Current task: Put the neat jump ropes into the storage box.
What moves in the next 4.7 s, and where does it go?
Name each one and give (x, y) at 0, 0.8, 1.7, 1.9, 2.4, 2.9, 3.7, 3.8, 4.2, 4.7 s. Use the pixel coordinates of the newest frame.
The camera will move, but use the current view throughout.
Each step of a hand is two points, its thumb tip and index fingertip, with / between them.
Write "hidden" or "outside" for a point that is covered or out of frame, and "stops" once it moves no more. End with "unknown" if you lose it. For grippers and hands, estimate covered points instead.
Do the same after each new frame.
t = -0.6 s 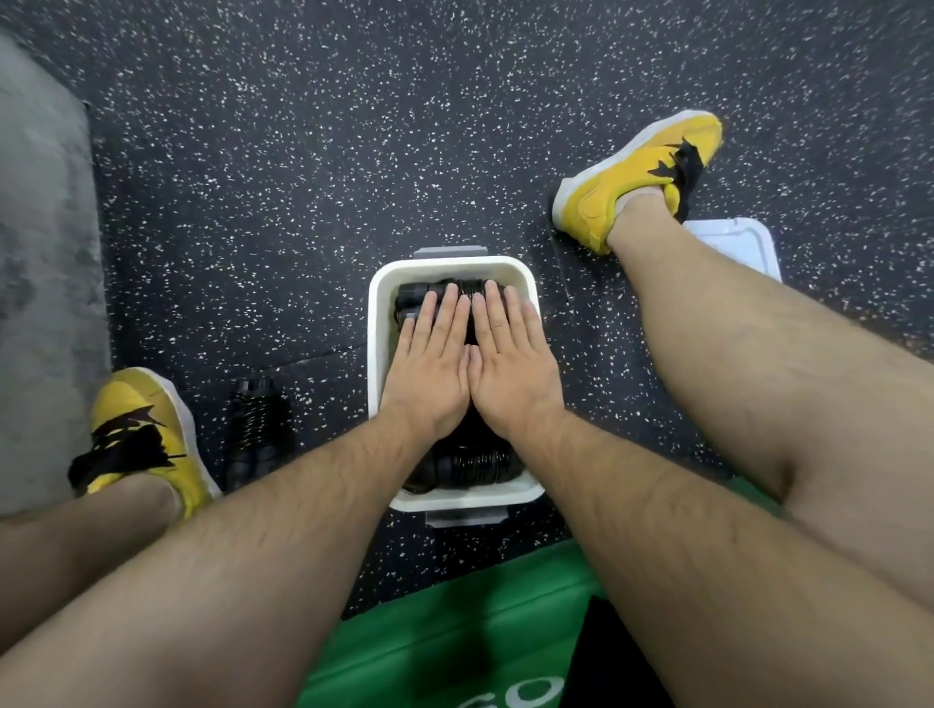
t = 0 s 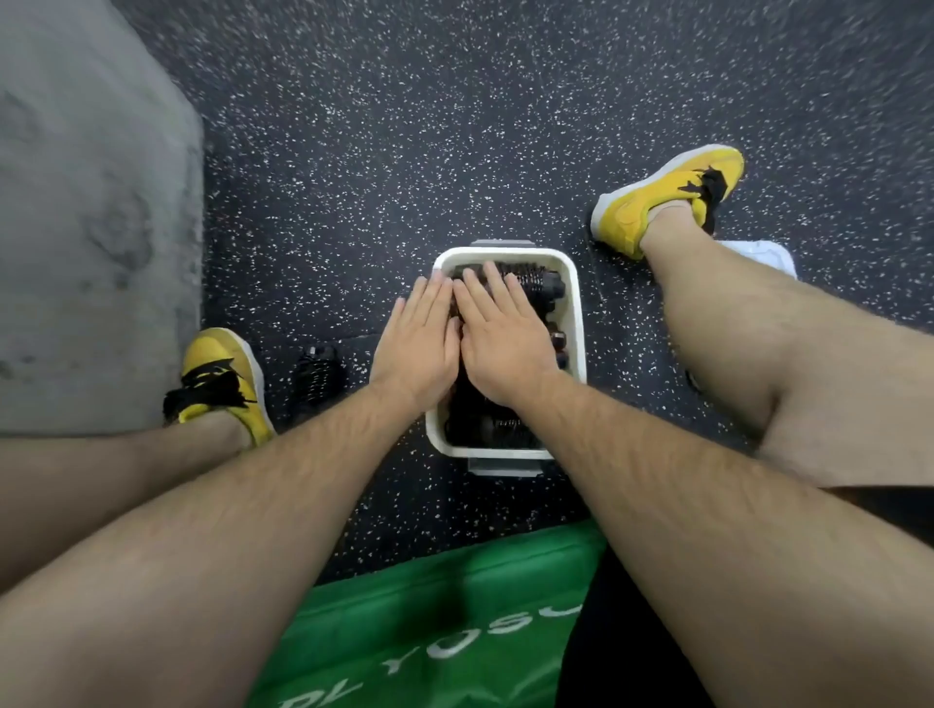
black coiled jump rope: (317, 384) (322, 378) (512, 409) (504, 405) hidden hidden (512, 405) stops
pale blue storage box lid: (762, 263) (762, 263) (762, 263) (762, 263) (762, 263) (762, 263) (762, 263) (762, 263) (762, 263) (739, 314)
left hand: (451, 317)/(446, 275) (344, 409)/(297, 367) (488, 435)/(521, 382) (483, 427)/(503, 374) (504, 328)/(493, 285) (502, 332)/(488, 291) (662, 153)/(640, 168) (766, 127)/(727, 152) (832, 292)/(808, 261) (726, 352)/(707, 314)
right hand: (463, 323)/(461, 277) (342, 385)/(315, 345) (526, 392)/(545, 382) (522, 387)/(548, 368) (515, 325)/(518, 285) (515, 334)/(523, 296) (692, 167)/(672, 157) (774, 154)/(767, 144) (883, 304)/(887, 284) (759, 358)/(810, 334)

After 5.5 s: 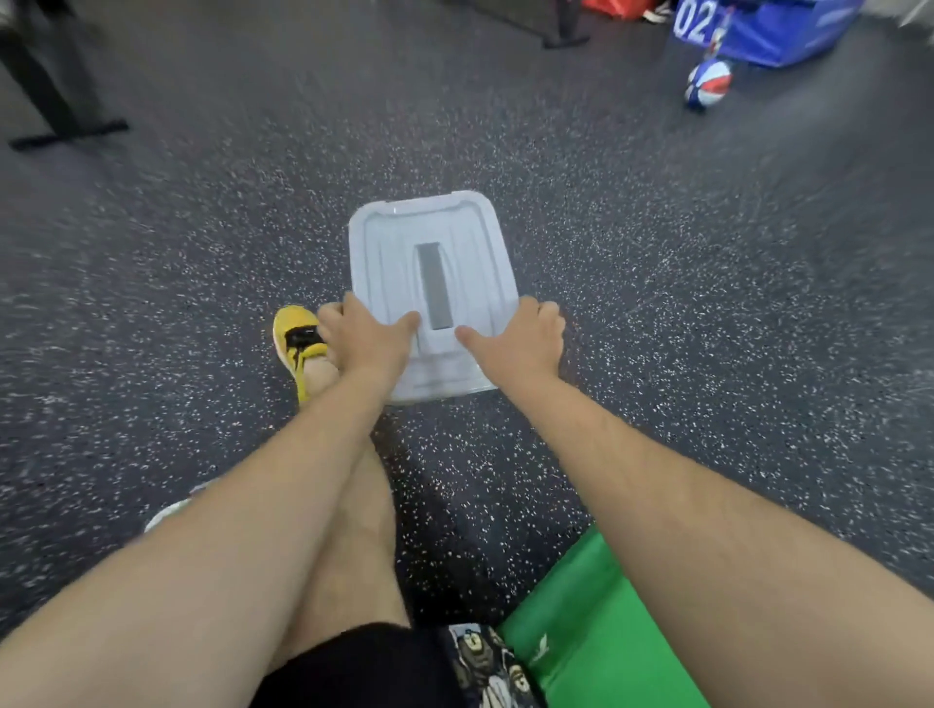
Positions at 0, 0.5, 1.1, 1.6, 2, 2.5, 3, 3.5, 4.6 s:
pale blue storage box lid: (435, 290) (190, 467) (226, 597) (231, 593) (224, 594) (228, 593) (229, 588) (224, 600) (216, 608)
left hand: (415, 311)/(366, 309) (163, 505)/(75, 505) (216, 639)/(137, 634) (303, 598)/(268, 530) (291, 590)/(260, 528) (295, 586)/(264, 526) (285, 592)/(246, 535) outside/(237, 655) (222, 678)/(235, 664)
right hand: (462, 326)/(520, 307) (187, 531)/(307, 451) (231, 656)/(328, 561) (302, 597)/(328, 556) (221, 502)/(223, 461) (230, 495)/(231, 486) (282, 594)/(266, 536) outside/(254, 649) (269, 677)/(257, 660)

